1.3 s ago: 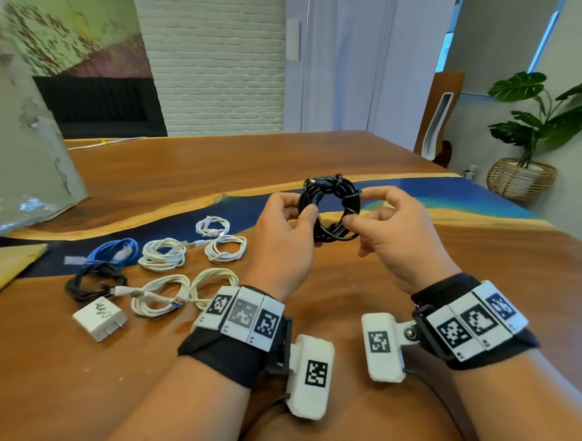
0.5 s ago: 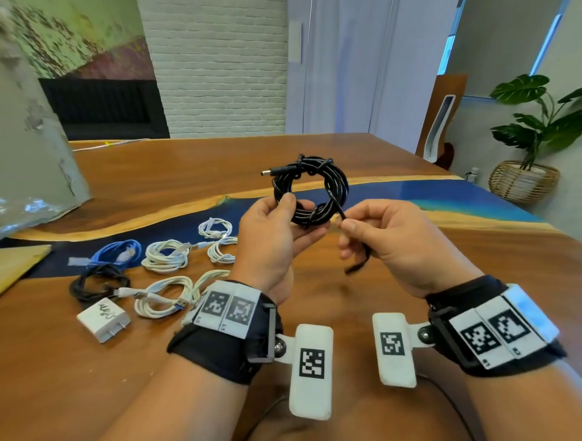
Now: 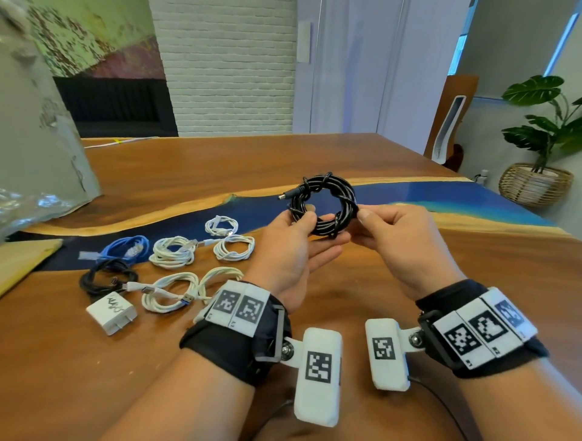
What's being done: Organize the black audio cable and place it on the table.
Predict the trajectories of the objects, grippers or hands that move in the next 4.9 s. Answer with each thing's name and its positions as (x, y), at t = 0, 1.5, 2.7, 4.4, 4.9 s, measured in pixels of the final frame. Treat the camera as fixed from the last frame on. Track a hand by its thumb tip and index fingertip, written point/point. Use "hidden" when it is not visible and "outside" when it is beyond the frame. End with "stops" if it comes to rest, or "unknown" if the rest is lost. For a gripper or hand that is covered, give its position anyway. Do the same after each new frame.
coiled black audio cable: (323, 205) (342, 226) (350, 217) (324, 276) (322, 275)
left hand: (309, 212)/(319, 208) (319, 209)/(301, 222) (309, 220)/(310, 212) (326, 249)/(306, 246) (367, 238)/(359, 238)
right hand: (362, 214)/(344, 210) (341, 209)/(335, 210) (350, 210)/(343, 209) outside unknown

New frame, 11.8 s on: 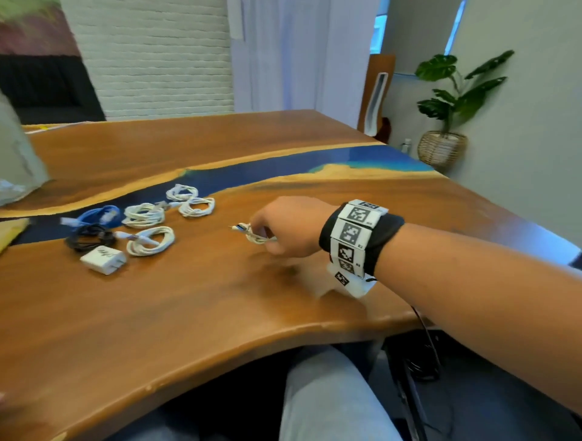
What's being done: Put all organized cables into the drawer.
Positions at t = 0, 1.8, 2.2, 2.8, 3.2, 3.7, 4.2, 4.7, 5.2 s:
coiled white cable: (196, 207) (196, 207) (196, 207) hidden hidden hidden hidden (439, 397) (439, 397)

